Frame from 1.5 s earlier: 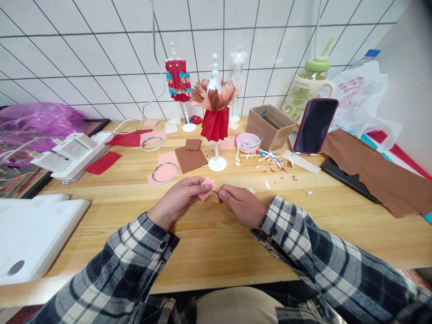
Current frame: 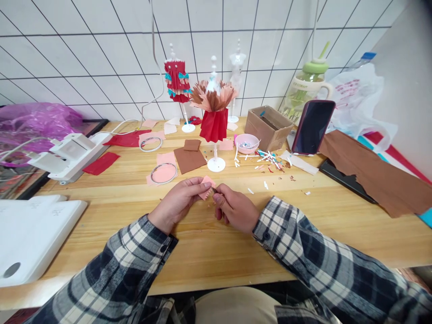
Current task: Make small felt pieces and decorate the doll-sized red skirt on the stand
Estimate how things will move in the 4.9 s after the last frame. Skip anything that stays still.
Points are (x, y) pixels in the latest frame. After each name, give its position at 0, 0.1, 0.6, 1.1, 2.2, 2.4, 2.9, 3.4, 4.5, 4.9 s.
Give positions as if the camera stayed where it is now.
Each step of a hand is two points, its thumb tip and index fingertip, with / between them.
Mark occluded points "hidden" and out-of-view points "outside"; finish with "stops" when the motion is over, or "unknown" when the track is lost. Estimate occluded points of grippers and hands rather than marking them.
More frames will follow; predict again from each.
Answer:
small pink felt piece with zigzag edge: (207, 187) (207, 187) (207, 187) (206, 187) (207, 189) (206, 188) (211, 192) (212, 194) (210, 188) (208, 188)
small dark thread snips: (216, 193) (216, 192) (217, 191) (219, 192) (218, 191) (218, 190) (231, 186) (230, 187) (219, 193) (219, 192)
left hand: (213, 185)/(214, 187) (213, 185)/(215, 187) (214, 185)/(213, 189) (213, 185)/(213, 187) (214, 187)/(213, 191) (213, 186)/(212, 189) (219, 189)/(215, 194) (221, 191)/(217, 196) (215, 186)/(212, 189) (215, 185)/(212, 190)
right hand: (213, 196)/(213, 201) (213, 196)/(212, 201) (213, 196)/(213, 202) (219, 189)/(219, 200) (218, 191)/(226, 202) (219, 190)/(226, 202) (216, 190)/(219, 192) (219, 191)/(221, 195) (216, 196)/(215, 199) (216, 196)/(215, 200)

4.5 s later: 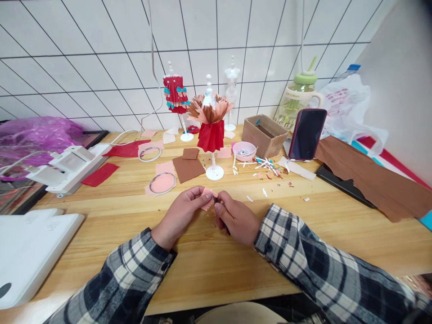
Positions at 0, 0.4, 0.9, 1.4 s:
right hand: (215, 206)/(214, 209) (215, 205)/(214, 209) (219, 196)/(218, 206) (217, 198)/(220, 214)

